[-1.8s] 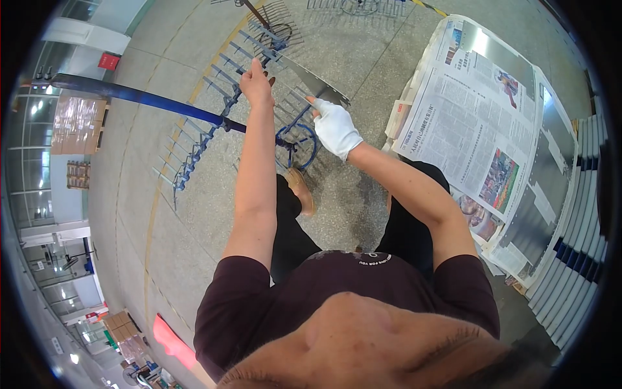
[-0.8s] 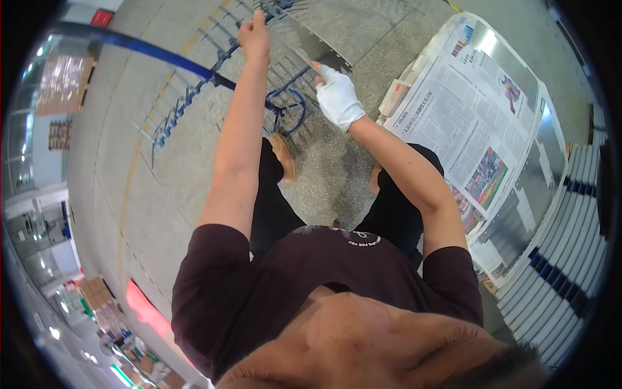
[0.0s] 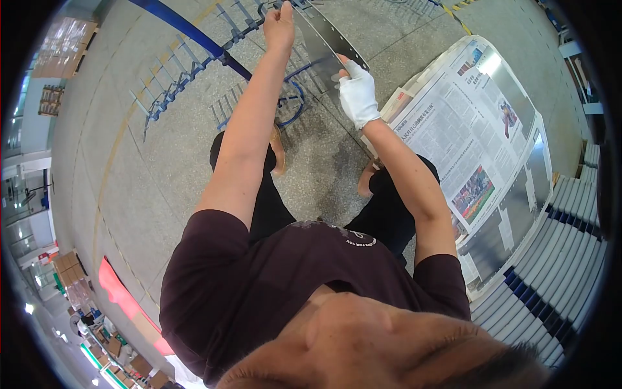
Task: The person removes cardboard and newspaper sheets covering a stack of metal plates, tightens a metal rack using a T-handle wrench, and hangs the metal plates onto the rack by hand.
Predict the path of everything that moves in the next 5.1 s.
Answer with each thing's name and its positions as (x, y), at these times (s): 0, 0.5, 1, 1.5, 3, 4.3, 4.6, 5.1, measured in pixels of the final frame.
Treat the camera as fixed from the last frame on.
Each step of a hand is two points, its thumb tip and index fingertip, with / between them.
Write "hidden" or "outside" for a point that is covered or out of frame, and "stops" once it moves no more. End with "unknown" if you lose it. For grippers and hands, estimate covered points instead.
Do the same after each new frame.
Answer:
perforated metal plate: (319, 47) (317, 48) (318, 53) (318, 54) (318, 54) (322, 64) (322, 67) (328, 52)
left hand: (284, 5)/(282, 12) (289, 19)/(287, 22) (292, 22)/(291, 28) (293, 22)/(292, 27) (293, 21)/(287, 21) (258, 51)/(264, 52) (245, 53)/(250, 55) (274, 59)/(281, 60)
right hand: (344, 76)/(336, 58) (344, 73)/(337, 55) (342, 76)/(336, 59) (341, 79)/(335, 61) (341, 78)/(338, 64) (344, 82)/(335, 62) (343, 85)/(337, 65) (447, 126)/(452, 113)

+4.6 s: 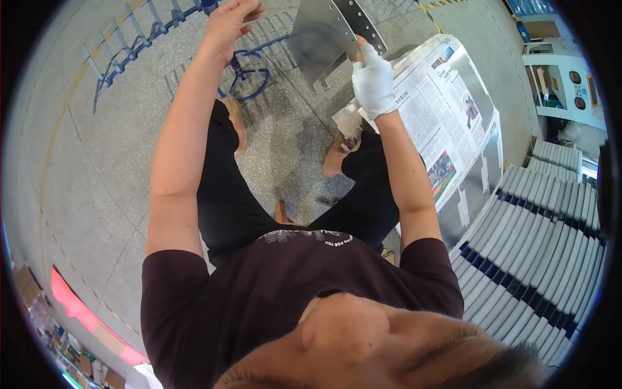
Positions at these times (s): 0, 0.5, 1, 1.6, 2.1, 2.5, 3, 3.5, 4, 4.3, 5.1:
perforated metal plate: (321, 39) (335, 25) stops
perforated metal plate: (451, 220) (451, 220) (451, 220) (449, 233) (445, 234) (452, 224) (537, 258) (372, 105) (305, 51) (303, 47) (300, 45)
left hand: (250, 5)/(253, 8) (291, 18)/(292, 21) (362, 88)/(346, 73) (356, 93)/(344, 80) (353, 91)/(341, 79) (357, 92)/(342, 77) (288, 52)/(285, 51) (249, 49)/(249, 53) (260, 79)/(267, 78) stops
right hand: (359, 61)/(357, 40) (458, 119)/(462, 109) (433, 231)/(434, 231) (429, 231)/(428, 236) (420, 237)/(431, 245) (441, 246)/(444, 247) (509, 329)/(513, 320) (442, 192)/(445, 161) (340, 90)/(331, 75) (333, 79)/(325, 65) (323, 68)/(318, 57)

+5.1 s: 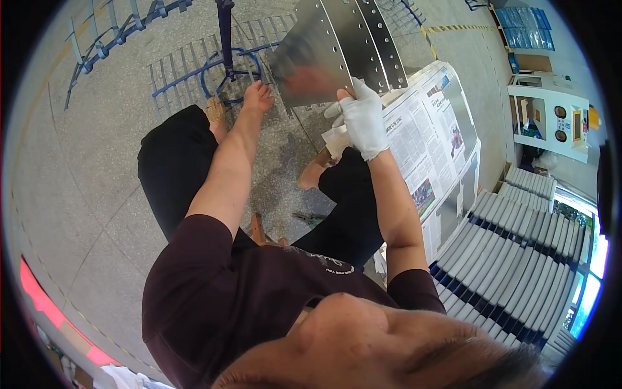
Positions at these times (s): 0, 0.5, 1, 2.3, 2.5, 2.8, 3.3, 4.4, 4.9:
perforated metal plate: (311, 58) (309, 57) (308, 56) (304, 56) (304, 57) (303, 57) (303, 55) stops
left hand: (256, 83)/(265, 83) (258, 83)/(268, 82) (257, 86)/(270, 81) (258, 87)/(276, 77) (257, 86)/(271, 82) (254, 87)/(266, 81) (265, 108)/(267, 102) (266, 79)/(271, 80) (278, 96)/(278, 84)
right hand: (341, 94)/(335, 79) (336, 89)/(332, 79) (335, 85)/(329, 77) (332, 83)/(325, 77) (332, 83)/(325, 77) (332, 80)/(325, 76) (334, 69)/(328, 65) (331, 67)/(324, 64) (329, 70)/(324, 64)

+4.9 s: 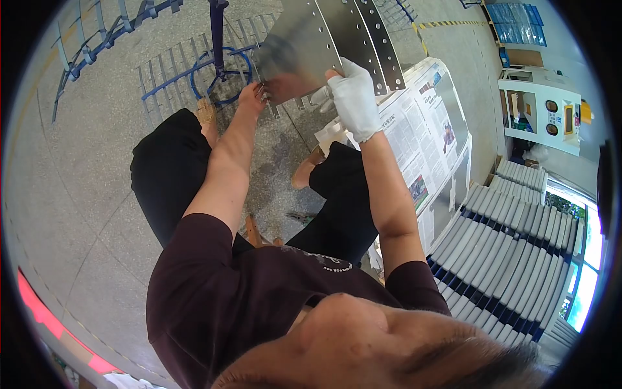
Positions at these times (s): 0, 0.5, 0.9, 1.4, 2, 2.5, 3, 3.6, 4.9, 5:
perforated metal plate: (296, 54) (296, 56) (297, 56) (299, 56) (298, 56) (299, 56) (301, 54) (343, 34) (356, 44) (354, 33)
left hand: (271, 97)/(271, 85) (263, 85)/(266, 81) (264, 91)/(265, 84) (266, 88)/(266, 83) (262, 99)/(265, 92) (265, 92)/(266, 88) (265, 97)/(264, 89) (265, 104)/(261, 106) (252, 107)/(254, 115) (256, 94)/(260, 102)
right hand: (327, 73)/(321, 67) (328, 73)/(321, 68) (328, 74)/(321, 66) (330, 73)/(323, 66) (330, 74)/(322, 65) (331, 73)/(323, 65) (331, 69)/(325, 65) (338, 82)/(332, 66) (345, 82)/(340, 68) (352, 79)/(344, 64)

